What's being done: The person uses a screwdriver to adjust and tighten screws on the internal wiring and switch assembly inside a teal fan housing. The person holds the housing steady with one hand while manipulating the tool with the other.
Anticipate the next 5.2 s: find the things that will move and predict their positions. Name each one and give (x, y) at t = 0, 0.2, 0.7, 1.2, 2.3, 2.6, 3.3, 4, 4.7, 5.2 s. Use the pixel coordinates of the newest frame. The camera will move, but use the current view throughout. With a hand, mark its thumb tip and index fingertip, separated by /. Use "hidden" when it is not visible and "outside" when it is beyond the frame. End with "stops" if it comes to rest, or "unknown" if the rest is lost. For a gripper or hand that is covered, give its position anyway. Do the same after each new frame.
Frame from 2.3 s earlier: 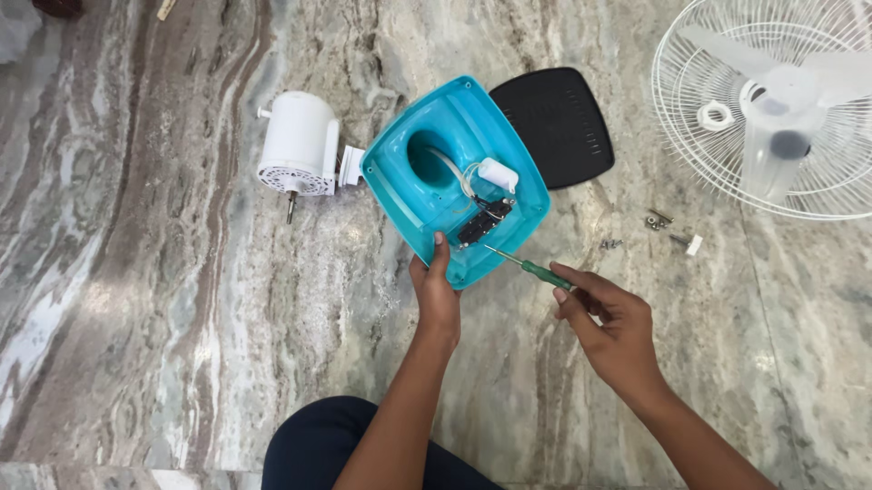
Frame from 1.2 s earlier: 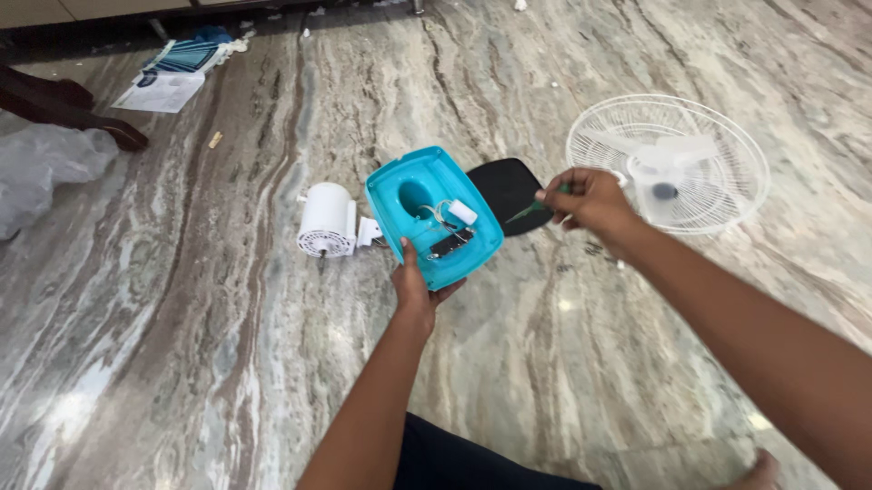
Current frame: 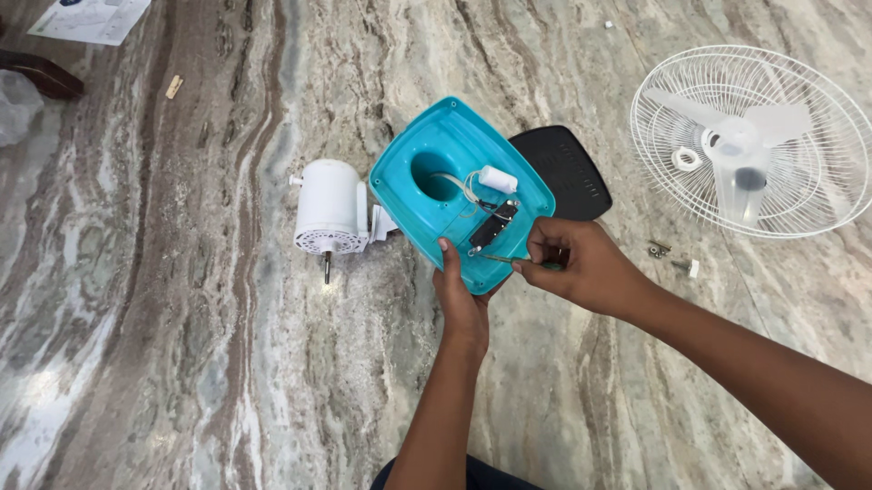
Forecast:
green-handled screwdriver: (525, 263) (522, 265) (521, 263) (519, 264) (509, 257) (505, 258) (487, 262) (490, 264) (490, 265) (500, 265)
right hand: (518, 269)/(546, 268) (517, 272)/(542, 270) (521, 271)/(543, 268) (519, 273)/(539, 270) (496, 262)/(505, 262) (493, 266)/(497, 265) (520, 275)/(517, 276) (499, 281)/(500, 264) stops

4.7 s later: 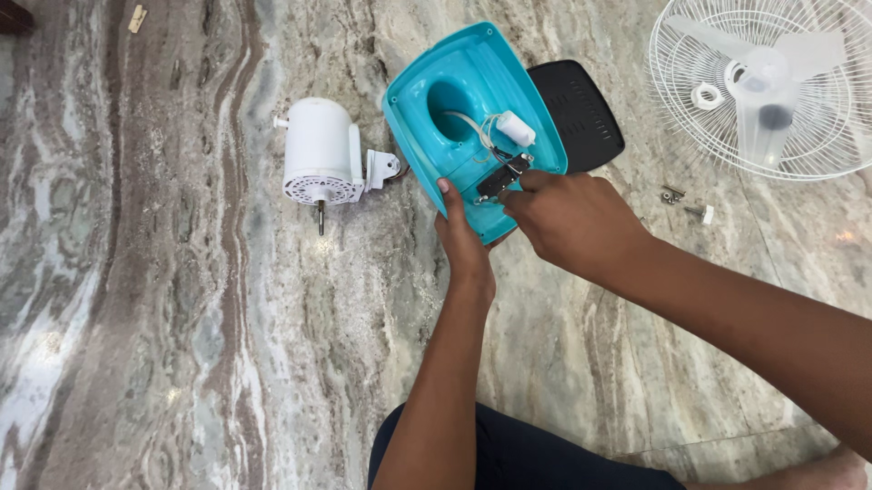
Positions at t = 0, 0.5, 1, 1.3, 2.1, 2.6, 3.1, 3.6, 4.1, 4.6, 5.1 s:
green-handled screwdriver: (500, 203) (511, 203) (498, 203) (497, 206) (518, 207) (513, 202) (504, 202) (502, 201) (483, 201) (480, 202) (494, 203)
left hand: (441, 182)/(460, 176) (438, 182)/(459, 177) (438, 183)/(462, 174) (440, 185)/(463, 177) (436, 183)/(453, 178) (431, 186)/(449, 177) (418, 197)/(440, 189) (430, 197)/(447, 186) (436, 192)/(458, 184) (428, 192)/(453, 181) (428, 192)/(452, 181)
right hand: (518, 216)/(507, 206) (514, 216)/(513, 206) (506, 218)/(515, 215) (505, 221)/(510, 213) (513, 214)/(509, 207) (499, 217)/(498, 196) (510, 217)/(492, 198) (500, 211)/(502, 207) (499, 217)/(491, 203) (488, 221)/(493, 205) (491, 217)/(491, 201)

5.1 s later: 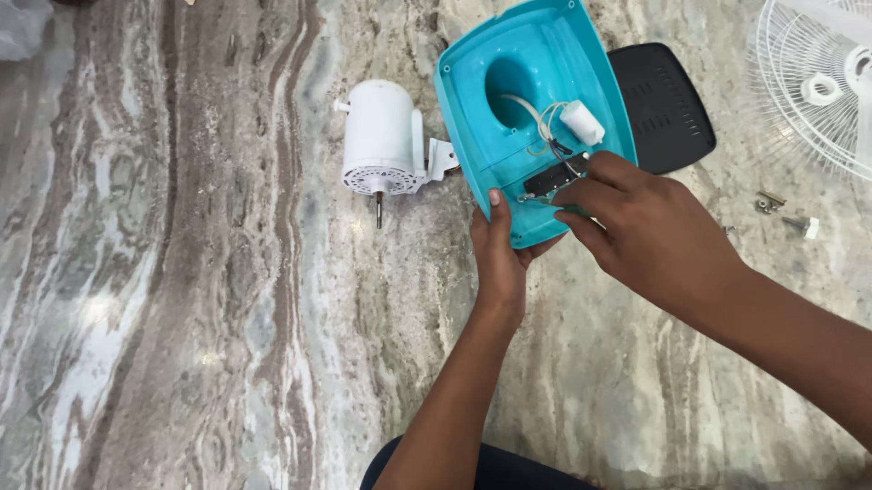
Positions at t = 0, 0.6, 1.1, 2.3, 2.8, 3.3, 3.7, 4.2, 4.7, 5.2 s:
green-handled screwdriver: (570, 208) (560, 204) (569, 202) (553, 201) (562, 208) (563, 209) (563, 208) (555, 204) stops
right hand: (564, 224)/(566, 205) (565, 214)/(579, 208) (573, 216)/(576, 198) (581, 219)/(568, 201) (560, 225)/(571, 212) (564, 221)/(572, 211) (567, 219)/(573, 209) (579, 224)/(556, 203) (583, 219)/(570, 202) (595, 222)/(570, 191)

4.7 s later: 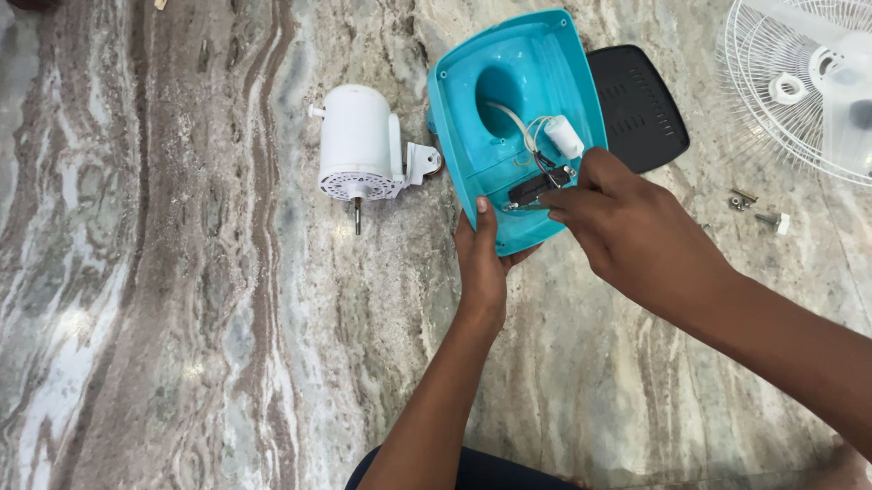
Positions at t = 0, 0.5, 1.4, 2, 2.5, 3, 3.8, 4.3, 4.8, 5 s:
green-handled screwdriver: (540, 207) (536, 206) (530, 202) (542, 202) (528, 200) (559, 194) (577, 201) (562, 237) (580, 232) (652, 208)
small metal screw: (508, 206) (508, 206) (508, 206) (508, 206) (508, 206) (508, 206) (508, 206) (534, 228) (540, 228) (614, 186)
left hand: (478, 197)/(500, 184) (476, 198)/(499, 186) (484, 192)/(505, 176) (480, 193)/(500, 174) (479, 191)/(502, 174) (478, 192)/(498, 175) (473, 196)/(491, 179) (478, 198)/(495, 181) (472, 197)/(484, 180) (476, 199)/(481, 182)
right hand: (562, 223)/(549, 206) (574, 226)/(549, 195) (561, 218)/(534, 198) (571, 219)/(551, 178) (568, 224)/(544, 203) (570, 221)/(538, 198) (571, 217)/(549, 199) (542, 253)/(544, 231) (549, 246)/(550, 235) (626, 202)/(617, 194)

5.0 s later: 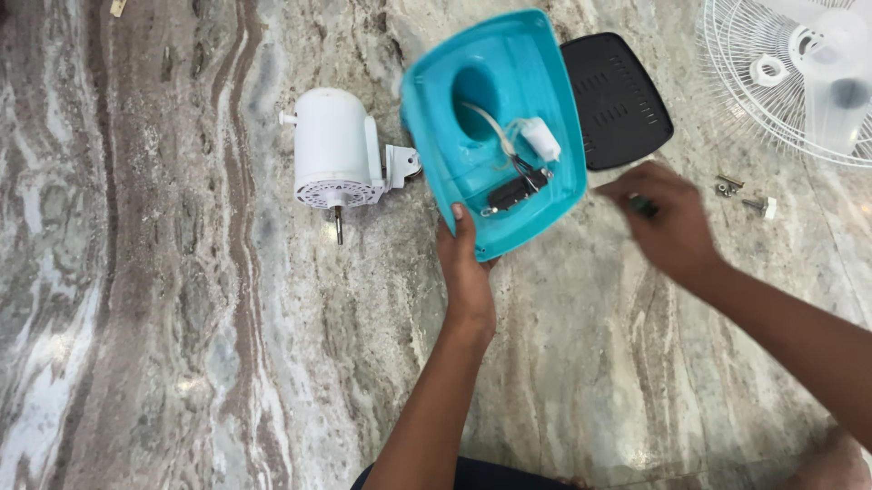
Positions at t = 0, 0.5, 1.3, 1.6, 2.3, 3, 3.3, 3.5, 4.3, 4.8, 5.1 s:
teal fan base housing: (493, 133) (490, 134) (486, 135) (484, 134) (472, 129) (441, 120) (428, 124) (429, 124) (438, 127) (444, 128) (446, 128)
green-handled screwdriver: (638, 204) (712, 220) (740, 219) (695, 239) (684, 175) (620, 137) (559, 178) stops
small metal screw: (595, 192) (678, 211) hidden hidden hidden hidden hidden hidden hidden hidden hidden
left hand: (455, 206)/(462, 185) (453, 207)/(459, 187) (449, 207)/(457, 188) (445, 207)/(459, 189) (433, 211)/(447, 187) (450, 199)/(417, 184) (448, 201)/(410, 186) (449, 202)/(410, 184) (459, 204)/(412, 188) (462, 206)/(415, 188) (463, 207)/(424, 186)
right hand: (611, 198)/(602, 191) (685, 220)/(680, 208) (718, 229)/(712, 205) (667, 245)/(670, 232) (665, 179)/(671, 172) (639, 154)/(631, 130) (591, 196)/(587, 168) stops

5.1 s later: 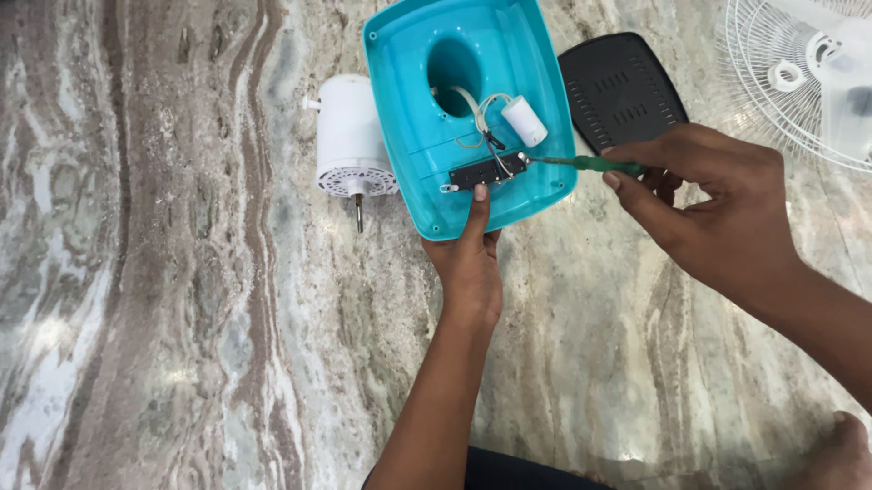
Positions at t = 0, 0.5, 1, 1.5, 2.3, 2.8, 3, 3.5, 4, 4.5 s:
green-handled screwdriver: (586, 162) (585, 164) (585, 173) (576, 172) (562, 168) (565, 169) (575, 156) (600, 151) stops
right hand: (618, 179)/(612, 152) (616, 185)/(609, 160) (608, 195)/(598, 174) (632, 189)/(594, 174) (571, 183)/(574, 160) (598, 184)/(573, 177) (610, 176)/(592, 160) (606, 166)/(609, 142) (601, 168)/(602, 141) (607, 172)/(596, 147)

